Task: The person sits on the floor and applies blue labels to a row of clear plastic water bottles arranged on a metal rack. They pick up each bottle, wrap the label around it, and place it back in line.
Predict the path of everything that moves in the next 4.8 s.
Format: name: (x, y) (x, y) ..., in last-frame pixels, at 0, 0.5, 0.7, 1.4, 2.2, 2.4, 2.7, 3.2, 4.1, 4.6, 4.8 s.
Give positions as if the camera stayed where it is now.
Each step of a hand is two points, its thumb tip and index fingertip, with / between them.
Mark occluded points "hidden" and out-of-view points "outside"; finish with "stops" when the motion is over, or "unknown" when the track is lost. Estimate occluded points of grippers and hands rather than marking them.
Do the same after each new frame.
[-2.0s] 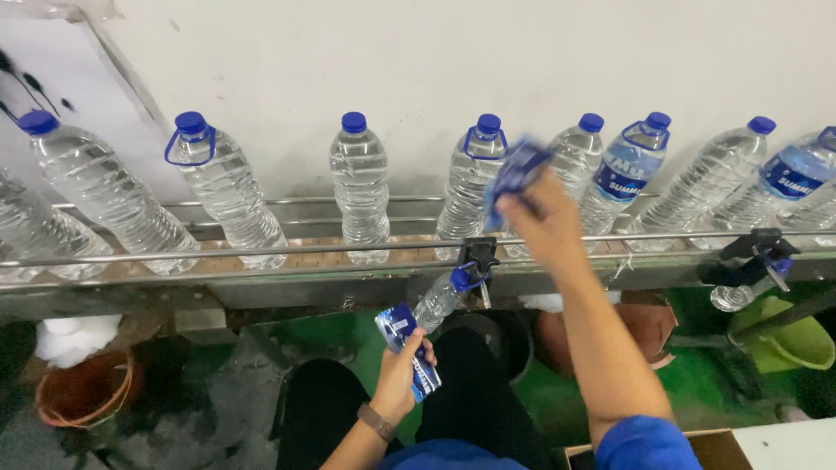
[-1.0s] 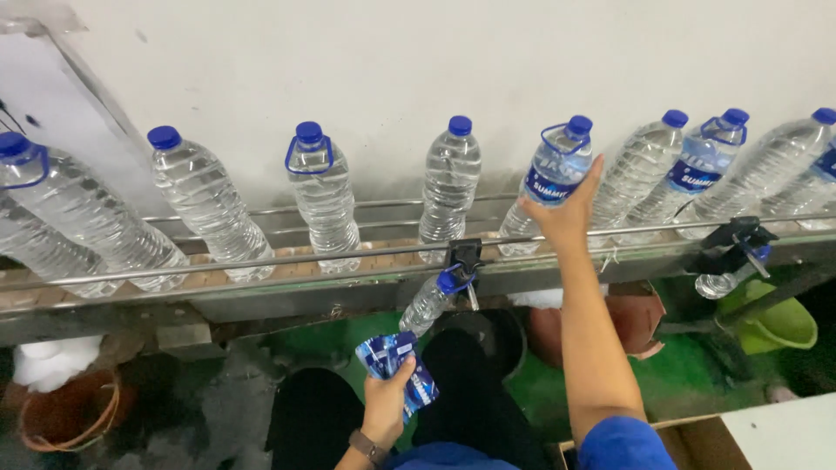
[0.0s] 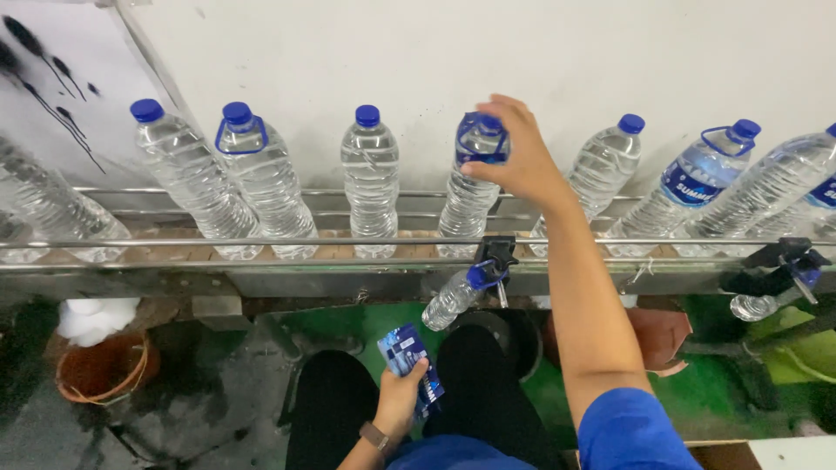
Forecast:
stack of blue labels: (410, 366) (413, 366) (404, 352) (409, 369) (400, 368) (389, 351) (384, 359) (404, 376) (384, 382) (398, 349) (390, 353)
blue sleeve label: (482, 144) (541, 170) (704, 190) (704, 190) (704, 190) (704, 190) (704, 190) (704, 190) hidden hidden hidden
blue sleeve label: hidden hidden hidden (415, 130) (512, 182) (760, 172) stops
blue sleeve label: hidden hidden hidden hidden hidden hidden (383, 340) (398, 141) (516, 158) (576, 173) (576, 173)
left hand: (424, 360)/(417, 354) (430, 363)/(418, 355) (415, 341)/(411, 337) (419, 362)/(427, 359) (413, 361)/(411, 360) (401, 341)/(394, 335) (393, 342)/(395, 344) (414, 371)/(413, 367) (392, 374)/(387, 374) (414, 338)/(410, 333) (405, 334)/(405, 341)
right hand: (459, 168)/(475, 109) (506, 191)/(592, 146) (463, 280)/(489, 248) (422, 159)/(434, 136) (494, 207)/(558, 151) (440, 288)/(459, 257) (395, 342)/(406, 341) (389, 169)/(393, 136) (490, 178)/(561, 123) (411, 341)/(422, 294) (429, 342)/(418, 337)

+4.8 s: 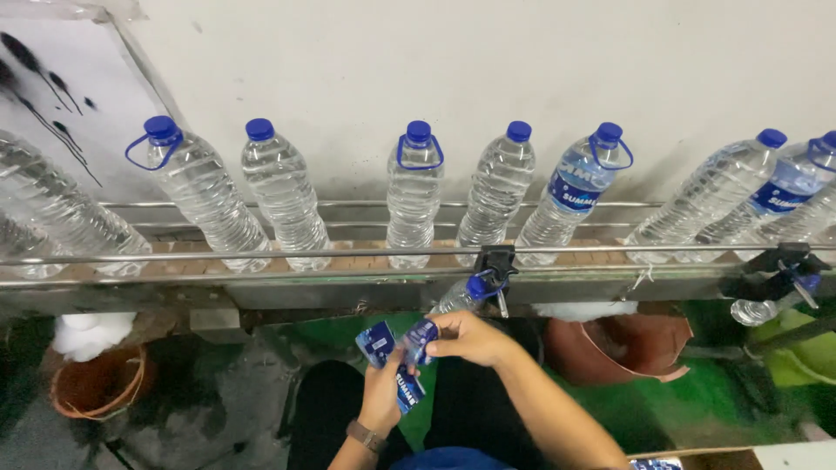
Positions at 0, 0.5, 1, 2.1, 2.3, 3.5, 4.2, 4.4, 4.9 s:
stack of blue labels: (389, 362) (411, 371) (409, 373) (408, 374) (400, 375) (395, 379) (399, 376) stops
blue sleeve label: (419, 342) (471, 155) (521, 175) (642, 187) (642, 187) (642, 187) (642, 187) hidden hidden
blue sleeve label: hidden hidden hidden (432, 147) (470, 151) (667, 190) stops
blue sleeve label: hidden hidden hidden hidden hidden (385, 147) (425, 183) (462, 169) (670, 187)
left hand: (403, 343)/(404, 350) (425, 367)/(417, 361) (424, 367)/(415, 361) (421, 369)/(419, 364) (412, 367)/(403, 363) (401, 367)/(404, 358) (407, 367)/(409, 368) (406, 368)/(406, 369) (415, 367)/(409, 361)
right hand: (427, 351)/(416, 346) (451, 175)/(456, 137) (494, 196)/(561, 145) (425, 171)/(432, 141) (459, 175)/(501, 95) (410, 146)/(413, 143) (428, 187)/(481, 125) (455, 178)/(516, 118) (496, 220)/(569, 179)

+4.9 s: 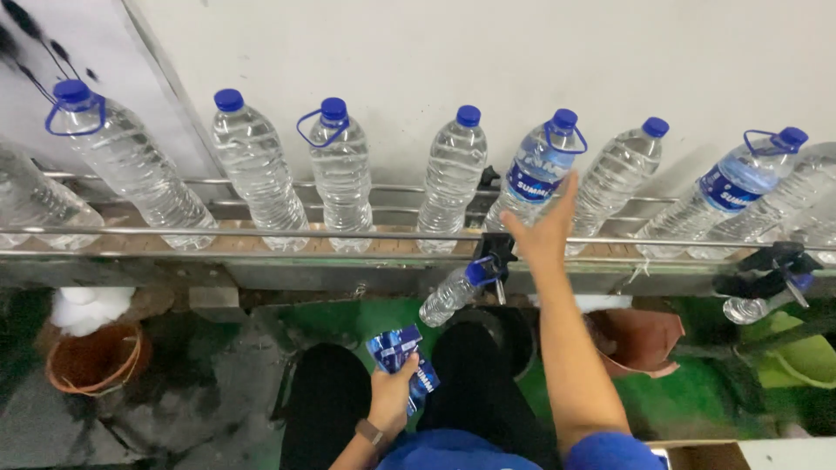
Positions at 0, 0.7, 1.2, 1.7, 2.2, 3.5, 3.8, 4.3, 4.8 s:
stack of blue labels: (402, 363) (398, 367) (399, 365) (399, 363) (392, 366) (392, 366) (387, 369) stops
blue sleeve label: hidden (484, 104) (487, 136) (774, 171) stops
blue sleeve label: hidden hidden hidden hidden (422, 267) (560, 171) stops
blue sleeve label: hidden hidden hidden hidden hidden hidden (414, 350) (457, 134) (504, 113)
left hand: (414, 355)/(408, 350) (407, 355)/(409, 351) (410, 359)/(402, 355) (414, 353)/(408, 348) (404, 348)/(407, 359) (404, 353)/(398, 350) (395, 353)/(400, 350) (398, 361)/(394, 355) (398, 364)/(392, 358)
right hand: (502, 212)/(577, 174) (443, 155)/(447, 147) (463, 158)/(515, 96) (504, 209)/(570, 178) (418, 290)/(414, 283) (423, 314)/(430, 286) (407, 343)/(408, 345) (460, 133)/(461, 137) (495, 124)/(507, 146)

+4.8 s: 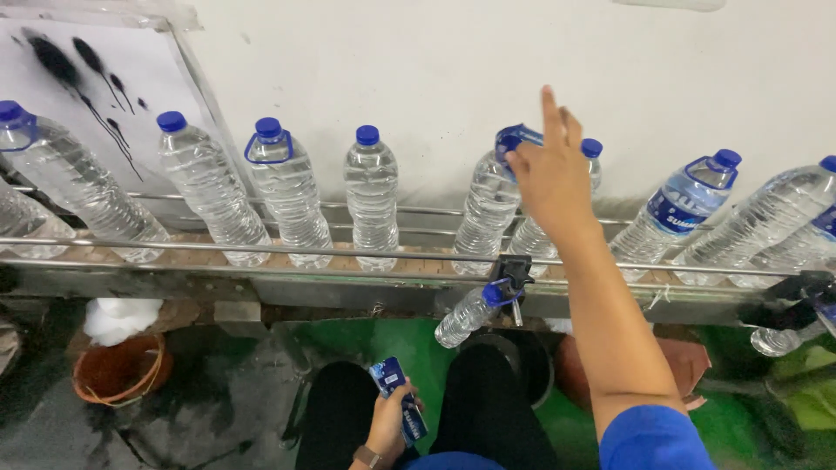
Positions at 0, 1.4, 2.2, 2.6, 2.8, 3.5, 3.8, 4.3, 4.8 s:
stack of blue labels: (398, 396) (412, 367) (414, 384) (408, 393) (414, 392) (413, 393) (412, 389) (411, 391) (397, 389)
blue sleeve label: (517, 146) (747, 196) (747, 196) (747, 196) (747, 196) (747, 196) (747, 196) hidden hidden
blue sleeve label: hidden hidden (537, 168) (570, 193) (588, 200) (675, 202) stops
blue sleeve label: hidden hidden hidden hidden hidden (546, 180) (500, 161) (552, 187) (697, 186)
left hand: (412, 384)/(406, 378) (426, 358)/(420, 350) (429, 379)/(416, 374) (421, 382)/(410, 379) (429, 382)/(411, 376) (424, 382)/(426, 379) (427, 385)/(419, 379) (425, 384)/(410, 378) (410, 374)/(413, 371)
right hand: (510, 152)/(522, 173) (431, 358)/(445, 310) (514, 187)/(527, 145) (539, 200)/(625, 162) (553, 217)/(640, 190) (485, 219)/(489, 222) (472, 197)/(479, 150) (523, 206)/(590, 178) (416, 392)/(413, 375)

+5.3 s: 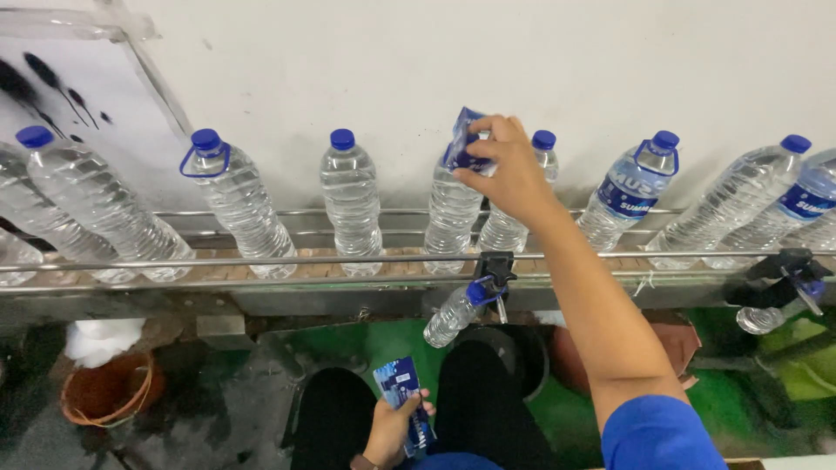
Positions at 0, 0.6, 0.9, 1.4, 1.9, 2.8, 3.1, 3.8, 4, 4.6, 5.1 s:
stack of blue labels: (404, 398) (394, 394) (393, 393) (397, 371) (340, 273) (393, 370) (394, 376) (392, 389) (387, 394) (391, 387) (398, 382)
blue sleeve label: (465, 141) (526, 173) (557, 180) (628, 192) (628, 192) (628, 192) (628, 192) hidden hidden hidden hidden
blue sleeve label: hidden hidden hidden hidden (503, 142) (552, 196) (590, 198) (590, 198) (590, 198) hidden hidden
blue sleeve label: hidden hidden hidden hidden hidden hidden (412, 364) (449, 171) (473, 175) (515, 230) (515, 230)
left hand: (416, 392)/(420, 386) (409, 390)/(400, 387) (408, 388)/(400, 383) (416, 366)/(409, 356) (376, 270)/(338, 263) (410, 361)/(399, 353) (410, 362)/(410, 356) (403, 383)/(399, 377) (394, 388)/(394, 386) (403, 383)/(399, 379) (408, 367)/(407, 370)
right hand: (454, 173)/(464, 163) (503, 178)/(592, 134) (526, 188)/(619, 139) (418, 370)/(433, 308) (476, 159)/(490, 153) (516, 219)/(591, 179) (410, 381)/(404, 360) (450, 194)/(454, 137) (477, 189)/(526, 120) (494, 268)/(533, 247) (406, 384)/(403, 375)

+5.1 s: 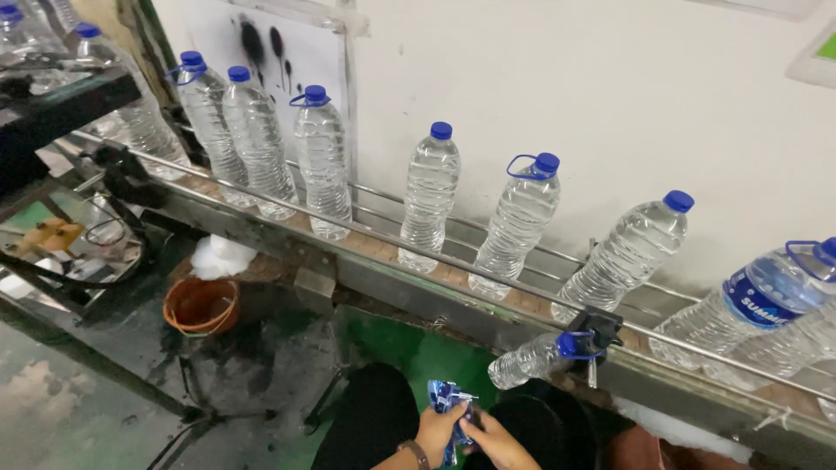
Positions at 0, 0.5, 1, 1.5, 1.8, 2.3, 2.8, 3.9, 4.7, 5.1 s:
blue sleeve label: (462, 411) (758, 206) (687, 235) (759, 269) (759, 269) (759, 269) (759, 269) (759, 269) hidden hidden
blue sleeve label: hidden hidden hidden hidden hidden (640, 223) (636, 207) outside stops
blue sleeve label: hidden hidden hidden hidden hidden hidden hidden (649, 251) (675, 255) (730, 281)
left hand: (465, 400)/(462, 403) (468, 420)/(469, 418) (462, 416)/(446, 418) (462, 418)/(451, 414) (466, 407)/(453, 404) (465, 407)/(467, 406) (464, 417)/(456, 415) (467, 414)/(469, 415) (465, 417)/(460, 415) (467, 414)/(455, 415)
right hand: (459, 416)/(456, 407) (685, 216)/(692, 202) (621, 248)/(726, 217) (633, 308)/(734, 310) (530, 390)/(537, 379) (600, 250)/(594, 245) (618, 214)/(681, 162) (620, 266)/(626, 281) (640, 255)/(756, 238) (585, 356)/(619, 344)

